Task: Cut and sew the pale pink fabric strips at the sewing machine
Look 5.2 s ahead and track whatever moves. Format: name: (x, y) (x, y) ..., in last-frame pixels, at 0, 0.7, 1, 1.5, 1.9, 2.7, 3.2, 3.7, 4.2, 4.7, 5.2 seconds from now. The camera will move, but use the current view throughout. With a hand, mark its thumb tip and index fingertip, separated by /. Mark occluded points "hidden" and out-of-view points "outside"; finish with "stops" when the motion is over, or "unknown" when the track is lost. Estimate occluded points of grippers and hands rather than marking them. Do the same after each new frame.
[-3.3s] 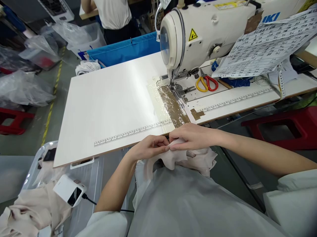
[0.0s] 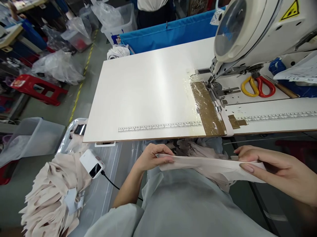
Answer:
pale pink fabric strip: (206, 165) (207, 154) (197, 152) (191, 152) (183, 155) (186, 156) (186, 156) (186, 157) (188, 158) (189, 158) (187, 156)
red and yellow handled scissors: (257, 84) (257, 84) (257, 84) (254, 82) (260, 144) (220, 156) (216, 155) (216, 153) (211, 155) (208, 154) (246, 106)
left hand: (175, 159)/(174, 159) (171, 140)/(169, 144) (164, 131)/(164, 132) (201, 147)/(185, 148) (191, 147)/(183, 147) (191, 151)/(184, 151) (189, 151)/(183, 152) (189, 151)/(184, 154) (193, 154)/(186, 155) (194, 153)/(187, 156) (189, 151)/(186, 153)
right hand: (243, 164)/(241, 166) (243, 158)/(242, 162) (223, 160)/(220, 167) (249, 80)/(258, 88) (245, 144)/(250, 139) (219, 150)/(225, 148) (217, 151)/(221, 148) (215, 151)/(223, 151) (207, 151)/(216, 149) (205, 150)/(214, 148) (241, 110)/(254, 111)

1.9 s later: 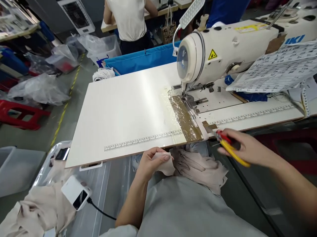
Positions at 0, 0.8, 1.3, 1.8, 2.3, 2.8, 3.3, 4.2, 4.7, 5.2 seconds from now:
pale pink fabric strip: (166, 165) (170, 165) (170, 165) (170, 166) (171, 167) (172, 167) (171, 165) (168, 174) (171, 171) (170, 173)
red and yellow handled scissors: (227, 144) (197, 159) (195, 160) (196, 158) (191, 160) (190, 159) (212, 113) (215, 107) (215, 107) (221, 144)
left hand: (171, 156)/(166, 157) (172, 160)/(168, 160) (171, 160)/(168, 162) (171, 160)/(168, 163) (174, 162)/(171, 164) (175, 161)/(171, 165) (171, 160)/(171, 162) (145, 166)/(147, 166) (169, 162)/(171, 164) (168, 157)/(171, 161)
right hand: (216, 146)/(220, 140) (196, 154)/(201, 152) (195, 156)/(199, 152) (195, 156)/(201, 154) (188, 157)/(195, 154) (187, 156)/(194, 153) (210, 116)/(219, 116) (174, 158)/(173, 160) (206, 132)/(200, 130) (212, 145)/(211, 140)

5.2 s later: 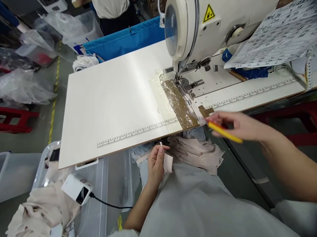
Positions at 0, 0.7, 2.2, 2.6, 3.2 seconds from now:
pale pink fabric strip: (167, 163) (169, 168) (154, 170) (144, 179) (152, 156)
red and yellow handled scissors: (219, 128) (198, 158) hidden hidden (220, 80)
left hand: (163, 147)/(168, 150) (164, 149)/(170, 153) (139, 153)/(152, 153) (96, 173)/(113, 166) (126, 165)/(129, 157)
right hand: (209, 131)/(208, 125) (192, 166)/(202, 156) unknown

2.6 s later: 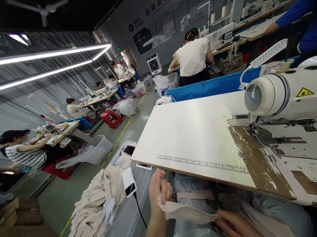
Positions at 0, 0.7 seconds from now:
pale pink fabric strip: (188, 213) (198, 197)
left hand: (161, 174)/(168, 177) (169, 186)/(173, 181)
right hand: (216, 216)/(221, 230) (238, 217)/(239, 222)

